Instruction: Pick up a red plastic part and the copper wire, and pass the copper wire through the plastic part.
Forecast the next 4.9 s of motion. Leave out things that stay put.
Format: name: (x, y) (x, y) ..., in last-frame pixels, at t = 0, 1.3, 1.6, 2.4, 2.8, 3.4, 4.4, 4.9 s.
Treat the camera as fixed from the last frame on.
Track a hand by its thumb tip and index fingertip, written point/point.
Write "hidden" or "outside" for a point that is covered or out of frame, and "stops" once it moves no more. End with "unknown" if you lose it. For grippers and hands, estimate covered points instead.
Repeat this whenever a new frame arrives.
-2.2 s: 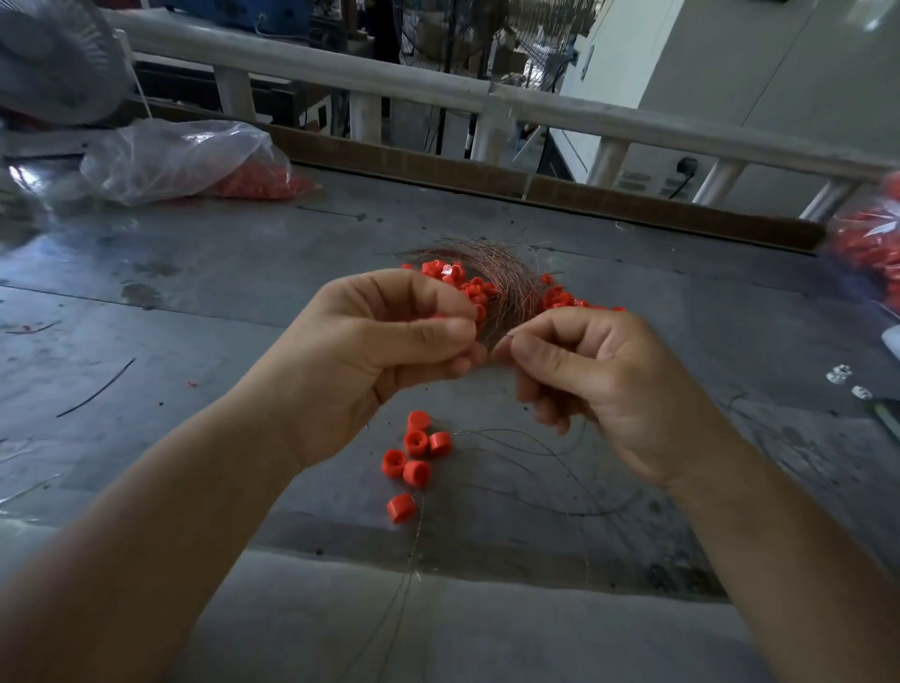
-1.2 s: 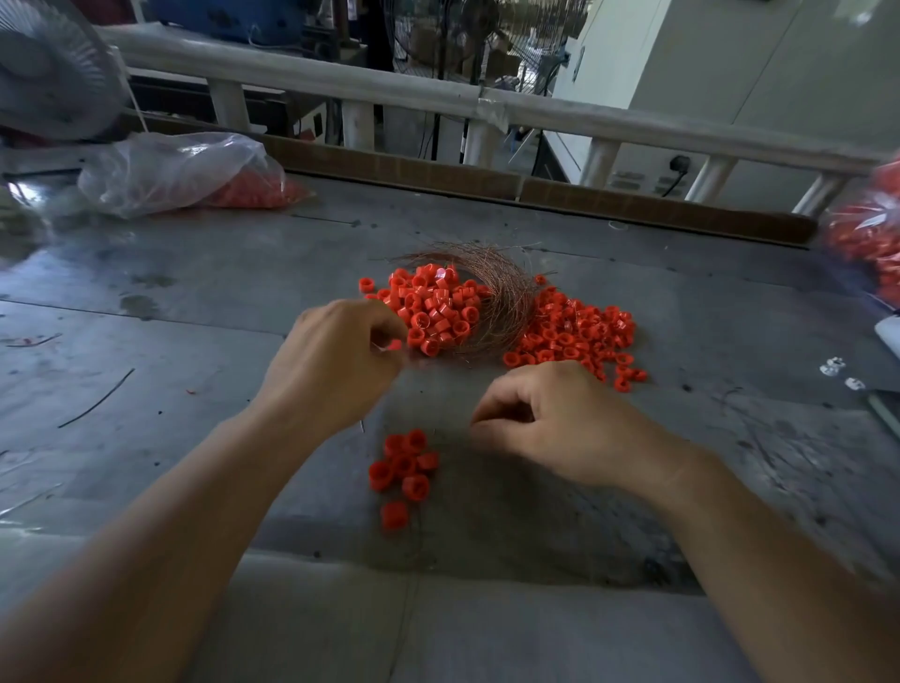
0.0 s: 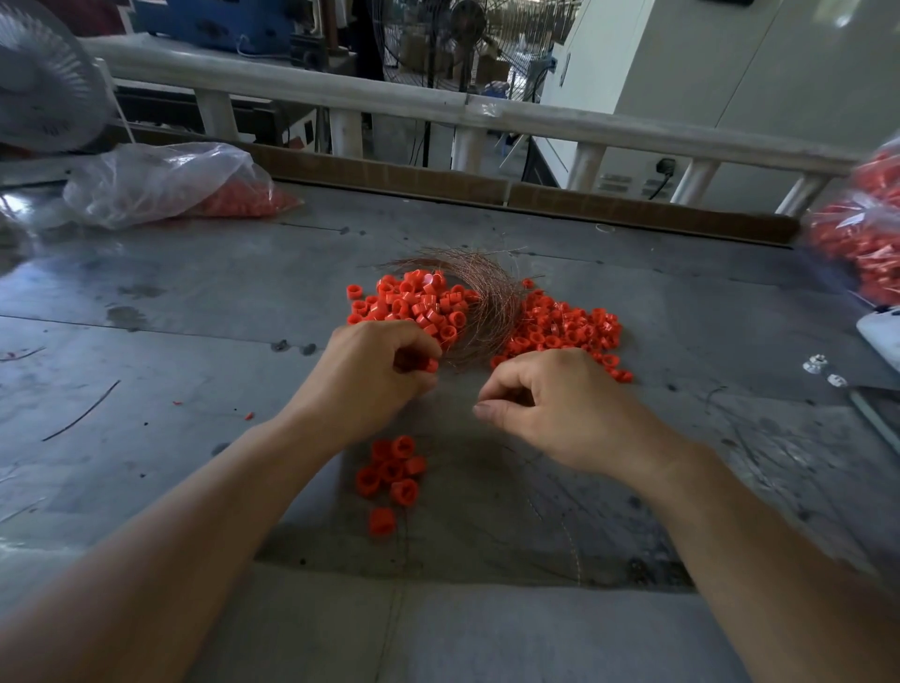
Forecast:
red plastic cap: (429, 365) (449, 355) (455, 352) (469, 346) (467, 343) (464, 335) (468, 349) (471, 357)
thin copper wire: hidden (610, 270) (491, 335) (489, 351) (486, 347) (492, 349) (513, 394) (521, 401)
left hand: (434, 375)/(443, 346) (459, 382)/(459, 349) (470, 383)/(473, 342) (462, 372)/(484, 330) (457, 366)/(479, 326) (447, 361)/(483, 325) (458, 371)/(485, 342) (461, 376)/(489, 348)
right hand: (464, 403)/(468, 405) (646, 216)/(661, 199) (494, 335)/(501, 325) (485, 351)/(492, 351) (481, 352)/(487, 352) (486, 351)/(499, 331) (538, 372)/(534, 361) (553, 326)/(540, 303)

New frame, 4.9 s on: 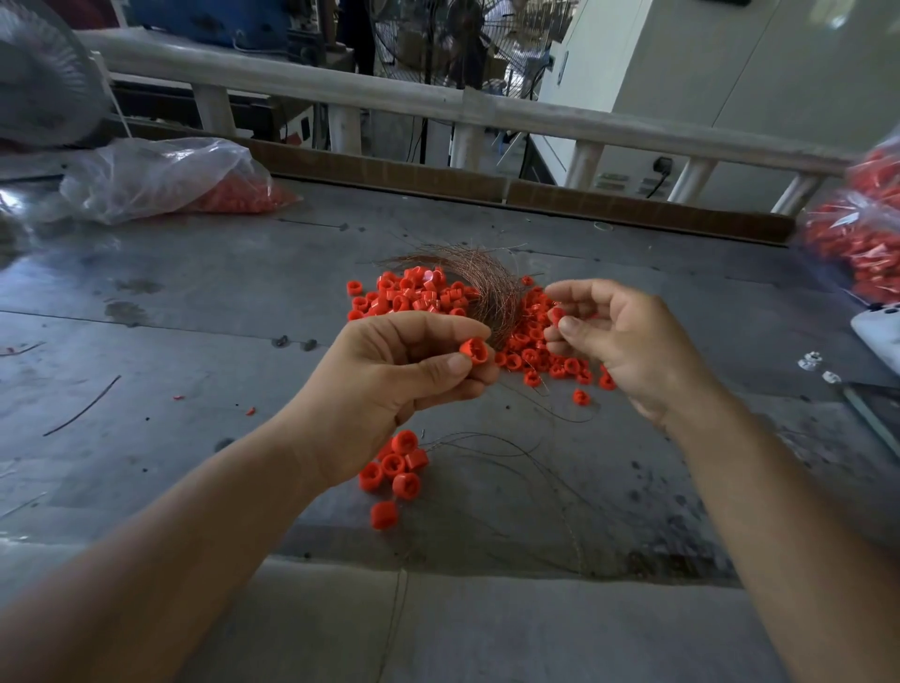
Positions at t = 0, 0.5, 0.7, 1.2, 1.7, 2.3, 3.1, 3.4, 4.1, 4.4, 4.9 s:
red plastic insert: (555, 315) (523, 326) (504, 333) (474, 350) (477, 338) (478, 343) (479, 344) (473, 350) (472, 354) (470, 351) (477, 357)
left hand: (464, 370)/(492, 341) (468, 372)/(497, 344) (463, 368)/(497, 339) (461, 368)/(479, 344) (462, 364)/(476, 338) (463, 368)/(477, 339) (461, 366)/(479, 334) (462, 365)/(474, 340) (464, 370)/(482, 348) (463, 368)/(477, 346) (466, 377)/(488, 362)
right hand: (553, 321)/(541, 299) (499, 333)/(499, 318) (496, 349)/(485, 319) (467, 378)/(464, 337) (467, 357)/(467, 322) (467, 357)/(462, 331) (464, 366)/(466, 321) (459, 369)/(459, 332) (458, 371)/(462, 335) (458, 367)/(460, 331) (462, 371)/(471, 338)

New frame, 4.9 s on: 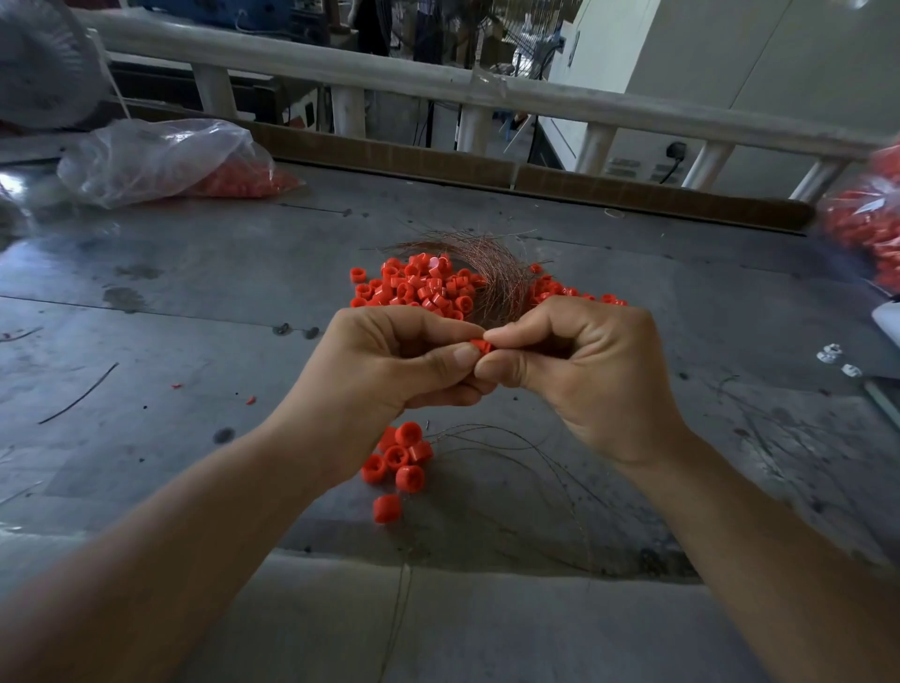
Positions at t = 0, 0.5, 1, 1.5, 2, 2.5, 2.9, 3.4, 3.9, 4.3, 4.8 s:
red plastic cap: (480, 346) (495, 358) (486, 362) (471, 354) (421, 324) (415, 429) stops
thin copper wire: hidden (523, 413) (508, 388) (494, 366) (482, 346) (478, 425) (469, 429) hidden hidden hidden hidden
red plastic cap: hidden hidden hidden hidden hidden hidden (377, 317) (392, 320) (408, 323) (419, 330) (421, 333)
left hand: (474, 368)/(497, 352) (493, 360)/(492, 314) (509, 383)/(513, 282) (498, 372)/(503, 300) (424, 333)/(449, 324) (359, 312)/(389, 290) (378, 327)/(386, 289) (362, 306)/(378, 297) (404, 324)/(420, 301) (418, 331)/(435, 316) (421, 338)/(436, 318)
right hand: (469, 362)/(479, 327) (464, 371)/(460, 355) (465, 369)/(468, 371) (449, 378)/(456, 332) (494, 346)/(492, 356) (477, 420)/(479, 426) (465, 421)/(467, 422) (483, 380)/(491, 383) (459, 372)/(468, 338) (497, 347)/(497, 333) (540, 305)/(535, 296)

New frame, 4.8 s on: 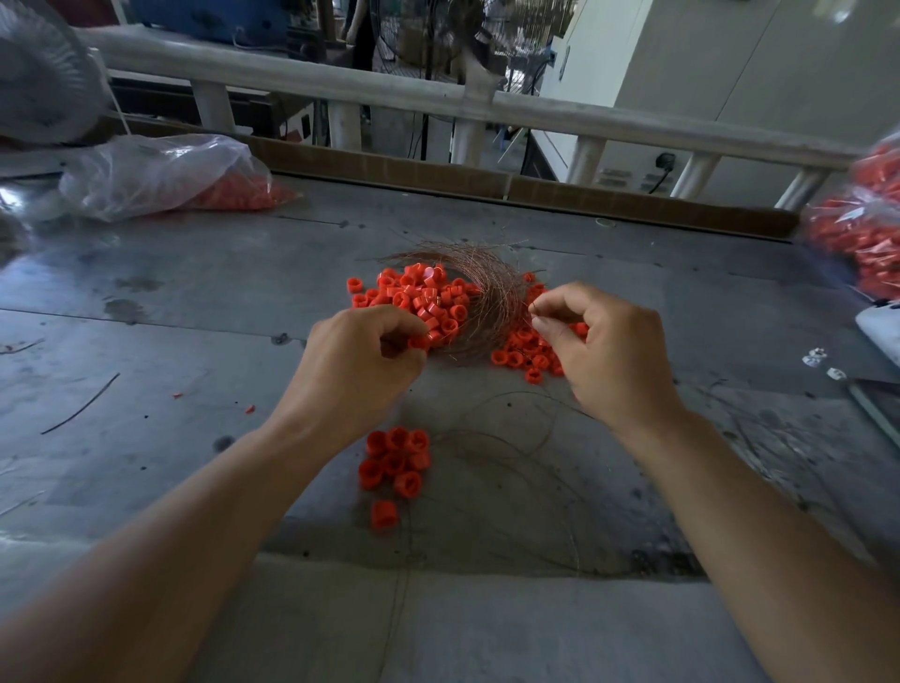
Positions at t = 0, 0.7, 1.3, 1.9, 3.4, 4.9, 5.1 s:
red plastic cap: (418, 342) (420, 327) (455, 335) (453, 330) (467, 332) (468, 344) (467, 347)
thin copper wire: (526, 315) (602, 273) (492, 324) (491, 332) (496, 346) (501, 401) (500, 405)
red plastic insert: hidden hidden hidden hidden hidden (564, 319) (535, 314)
left hand: (418, 347)/(432, 327) (427, 341)/(438, 318) (454, 367)/(467, 326) (457, 361)/(474, 321) (456, 357)/(487, 320) (455, 365)/(486, 338) (456, 369)/(488, 343)
right hand: (533, 313)/(529, 305) (676, 216)/(682, 210) (502, 322)/(496, 306) (492, 333)/(498, 331) (489, 348)/(517, 317) (559, 320)/(552, 310) (530, 313)/(528, 310)

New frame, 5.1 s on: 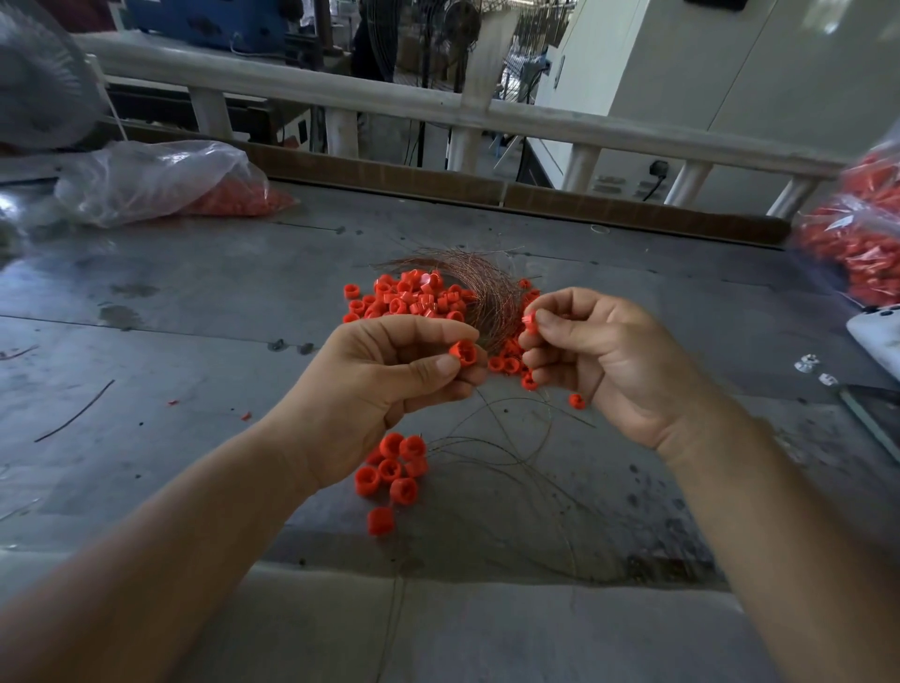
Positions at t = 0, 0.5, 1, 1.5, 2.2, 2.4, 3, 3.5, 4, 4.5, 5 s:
red plastic cap: (463, 353) (463, 353) (461, 355) (457, 354) (458, 361) (460, 362) (464, 366) (478, 379) (473, 383) (467, 387) (428, 329)
thin copper wire: (495, 411) (493, 413) (486, 416) (478, 418) (471, 423) (470, 427) (467, 439) hidden hidden hidden (475, 359)
red plastic insert: (530, 321) (509, 337) (494, 334) (474, 347) (465, 361) (466, 362) (470, 366) hidden hidden hidden hidden
left hand: (452, 375)/(484, 350) (454, 375)/(486, 349) (454, 375)/(485, 346) (452, 372)/(471, 343) (456, 379)/(473, 351) (457, 380)/(479, 355) (460, 384)/(487, 363) (467, 395)/(495, 349) (503, 401)/(493, 300) (471, 365)/(490, 323) (428, 319)/(456, 309)
right hand: (525, 320)/(523, 317) (514, 345)/(494, 328) (477, 344)/(480, 325) (461, 358)/(460, 328) (457, 373)/(455, 336) (458, 377)/(454, 346) (461, 373)/(458, 348) (457, 394)/(437, 352) (458, 388)/(451, 392) (443, 410)/(441, 350) (476, 364)/(475, 364)

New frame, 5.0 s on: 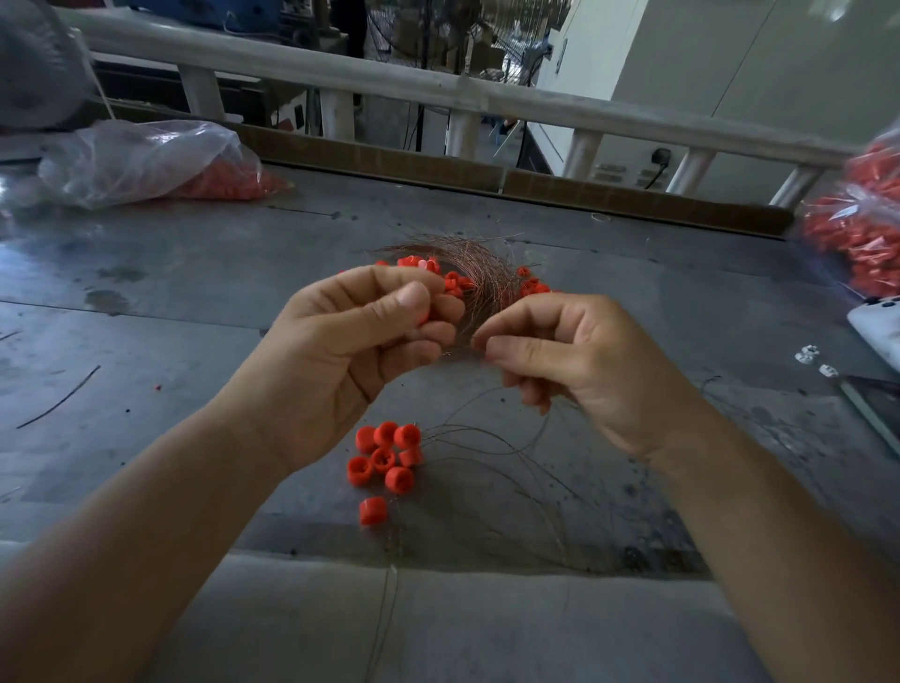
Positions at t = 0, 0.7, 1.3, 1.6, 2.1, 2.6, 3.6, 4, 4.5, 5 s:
red plastic cap: (423, 314) (400, 419) stops
thin copper wire: (472, 345) (457, 422) (467, 400) hidden hidden hidden hidden hidden hidden hidden
red plastic cap: hidden hidden hidden (394, 334) (411, 341) (430, 349) (329, 210) (430, 285) (441, 321) (449, 320)
thin copper wire: hidden hidden hidden hidden hidden hidden (388, 220) (476, 271) (504, 291) (479, 323)
left hand: (423, 303)/(453, 293) (420, 367)/(417, 382) (382, 342)/(381, 333) (405, 332)/(408, 328) (419, 348)/(420, 336) (448, 360)/(455, 258) (334, 223)/(329, 174) (435, 301)/(438, 241) (464, 344)/(455, 290) (462, 354)/(473, 300)
right hand: (473, 351)/(472, 350) (451, 420)/(451, 417) (467, 381)/(473, 386) (490, 349)/(492, 327) (486, 343)/(489, 314) (481, 358)/(478, 341) (477, 367)/(484, 312) (499, 292)/(507, 261) (520, 285)/(512, 284) (493, 308)/(487, 310)

